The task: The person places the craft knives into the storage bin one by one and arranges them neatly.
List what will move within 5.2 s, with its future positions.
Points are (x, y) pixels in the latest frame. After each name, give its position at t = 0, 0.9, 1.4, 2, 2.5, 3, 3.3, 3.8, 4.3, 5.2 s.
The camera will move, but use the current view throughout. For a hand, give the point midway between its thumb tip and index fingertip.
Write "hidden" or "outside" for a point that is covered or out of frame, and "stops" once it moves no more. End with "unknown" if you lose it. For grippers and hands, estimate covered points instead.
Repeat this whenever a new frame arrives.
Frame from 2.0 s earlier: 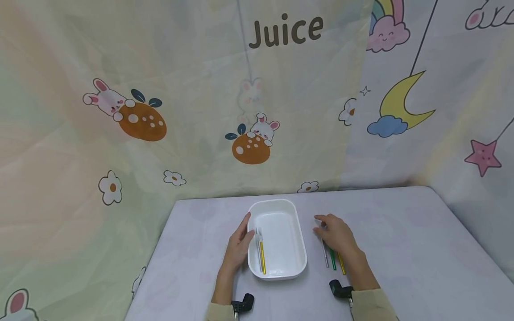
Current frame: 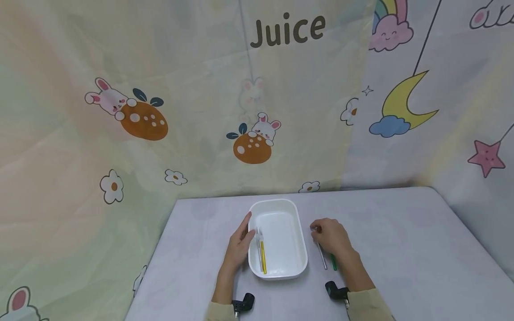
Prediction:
silver craft knife: (320, 250) (318, 244) (315, 240) (310, 237) (303, 235) (287, 239) (281, 248) (276, 252) stops
right hand: (314, 233) (314, 225) (313, 219) (306, 215) (300, 215) (283, 221) (274, 230) (271, 234) (267, 233) (268, 238)

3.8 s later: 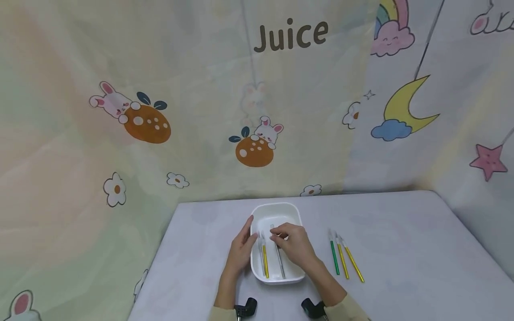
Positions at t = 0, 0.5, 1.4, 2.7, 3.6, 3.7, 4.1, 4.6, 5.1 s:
silver craft knife: (279, 255) (276, 256) (276, 256) (275, 257) (270, 258) stops
right hand: (273, 237) (269, 236) (270, 241) (273, 248) (270, 251) (269, 251) (269, 247) (280, 231) (303, 217)

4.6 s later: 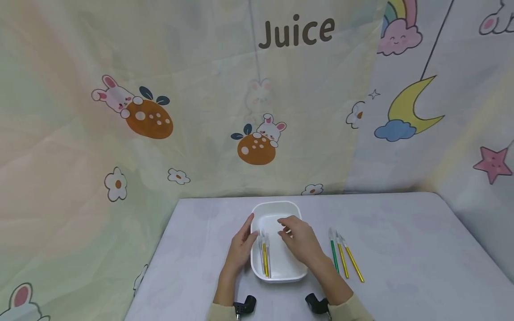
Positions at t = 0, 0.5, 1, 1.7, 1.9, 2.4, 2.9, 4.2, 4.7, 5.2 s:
right hand: (281, 229) (304, 216) (309, 217) (323, 220) (326, 221) (330, 227) (330, 230) (327, 234) stops

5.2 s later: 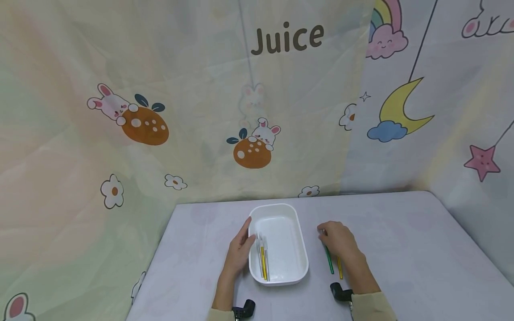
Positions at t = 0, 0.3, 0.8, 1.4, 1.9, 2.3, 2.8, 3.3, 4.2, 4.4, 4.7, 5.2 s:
green craft knife: (328, 252) (328, 252) (324, 248) (317, 242) (311, 238) (301, 239) (292, 242) (281, 245) (276, 255) (277, 255) (276, 256) (272, 256)
right hand: (321, 235) (322, 235) (318, 231) (314, 223) (308, 218) (299, 218) (289, 221) (279, 225) (271, 236) (271, 236) (271, 239) (270, 242)

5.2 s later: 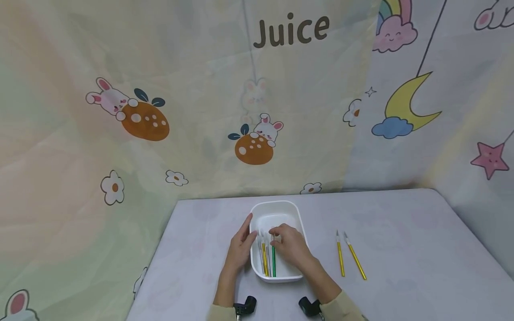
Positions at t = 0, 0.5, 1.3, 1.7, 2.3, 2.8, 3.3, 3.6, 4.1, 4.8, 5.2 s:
right hand: (272, 240) (271, 244) (270, 245) (271, 234) (288, 218) (297, 216) (305, 215) (309, 214) (314, 215) (319, 218) (321, 219)

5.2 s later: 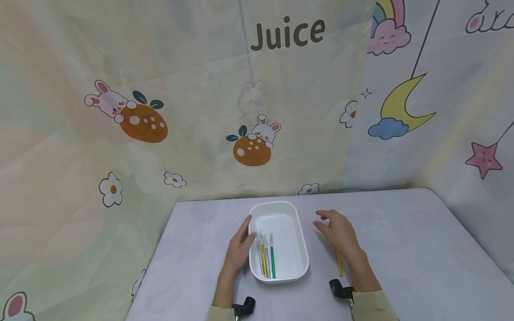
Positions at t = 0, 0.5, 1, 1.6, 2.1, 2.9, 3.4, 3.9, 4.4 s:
gold craft knife: (338, 255) (338, 255) (338, 255) (338, 255) (338, 255) (334, 254) (337, 254) (329, 252) (327, 250)
right hand: (318, 220) (321, 222) (329, 223) (331, 227) (331, 231) (330, 236) stops

